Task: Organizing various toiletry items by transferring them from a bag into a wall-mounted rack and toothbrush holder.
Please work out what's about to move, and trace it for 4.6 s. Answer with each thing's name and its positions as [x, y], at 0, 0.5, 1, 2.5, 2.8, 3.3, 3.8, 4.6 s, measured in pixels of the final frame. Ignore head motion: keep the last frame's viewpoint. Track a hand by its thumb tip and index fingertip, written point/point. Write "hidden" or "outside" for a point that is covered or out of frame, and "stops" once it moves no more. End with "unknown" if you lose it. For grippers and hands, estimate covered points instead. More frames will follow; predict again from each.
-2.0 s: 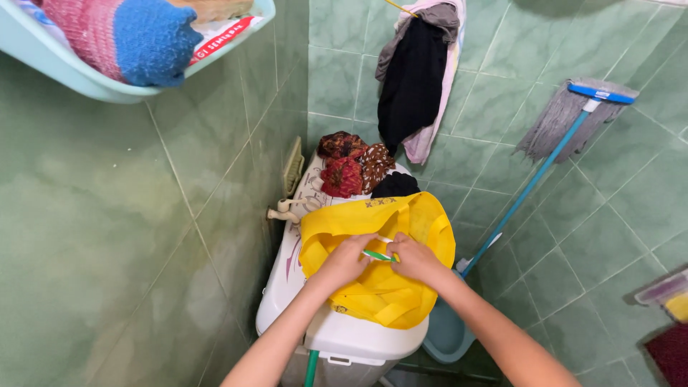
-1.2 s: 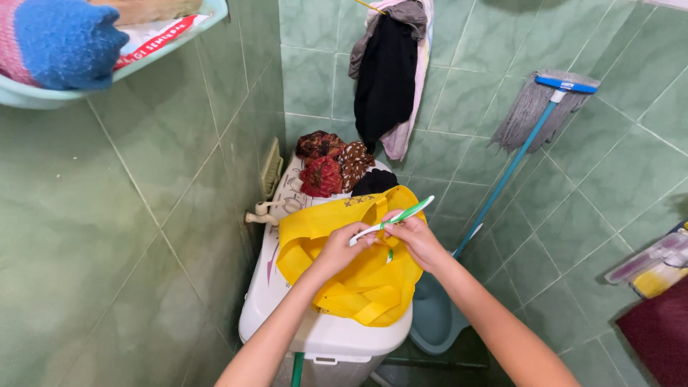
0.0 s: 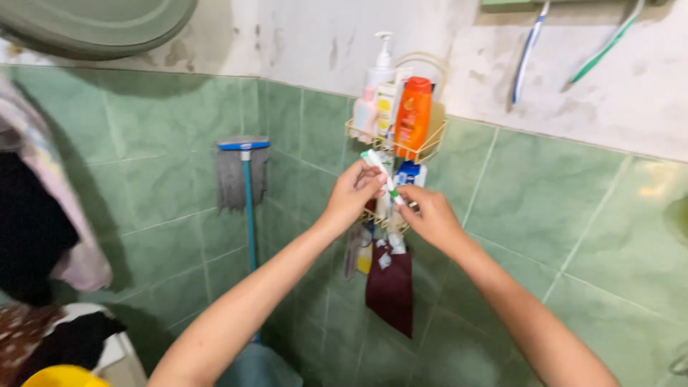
green and white toothbrush: [386, 181] [591, 75] [574, 35] hidden hidden hidden hidden hidden
yellow fabric bag: [62, 378] [62, 378] [62, 378] [62, 378] [62, 378] outside outside outside
left hand: [385, 178]/[380, 173] [522, 48]/[543, 24] [532, 8]/outside [348, 146]/[362, 129] [213, 260]/[219, 235] outside outside outside
right hand: [399, 208]/[393, 190] [594, 103]/[597, 89] [566, 57]/[566, 50] [374, 133]/[378, 110] [227, 239]/[223, 219] outside outside outside

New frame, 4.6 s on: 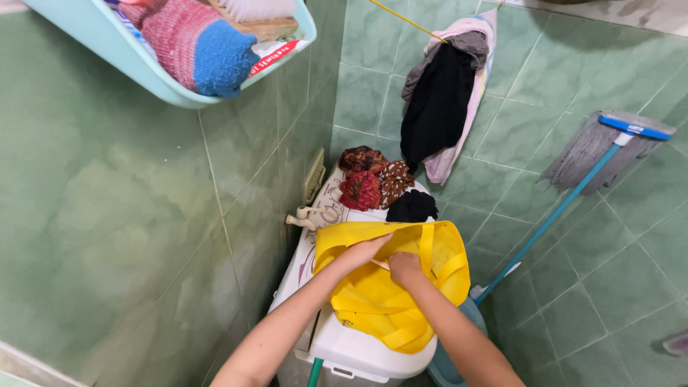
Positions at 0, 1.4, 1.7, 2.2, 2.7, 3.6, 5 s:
orange and white toothbrush: [380, 264] outside outside hidden hidden hidden hidden
yellow fabric bag: [392, 282] [386, 253] stops
left hand: [395, 227]/[387, 239] outside outside unknown
right hand: [396, 270]/[396, 267] [645, 272]/[653, 261] outside unknown

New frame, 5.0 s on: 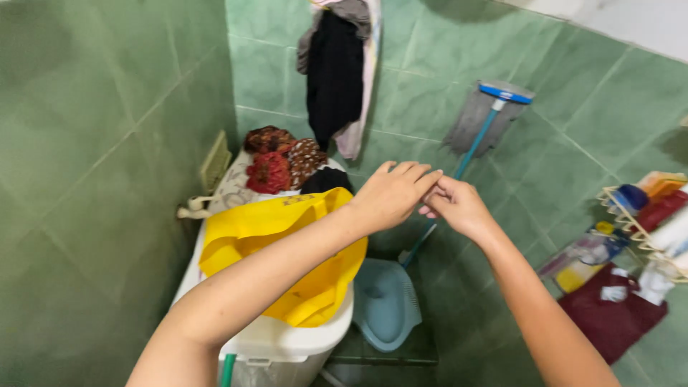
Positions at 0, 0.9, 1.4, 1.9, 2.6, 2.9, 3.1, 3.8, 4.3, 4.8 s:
green and white toothbrush: hidden [318, 283] [310, 283] [309, 249] [326, 222] [390, 197] [451, 200] outside hidden outside
yellow fabric bag: [282, 256] [306, 267] [300, 265] [286, 252] [275, 258] [275, 258] [275, 258] hidden hidden hidden
left hand: [417, 201]/[440, 174] [283, 285]/[282, 276] [292, 281]/[291, 272] [302, 260]/[304, 252] [316, 231]/[316, 216] [389, 205]/[387, 189] [465, 198]/[460, 181] outside unknown
right hand: [427, 197]/[422, 196] [314, 270]/[310, 270] [315, 258]/[308, 255] [319, 242]/[311, 238] [324, 242]/[324, 241] [374, 212]/[370, 199] [439, 212]/[450, 200] outside unknown

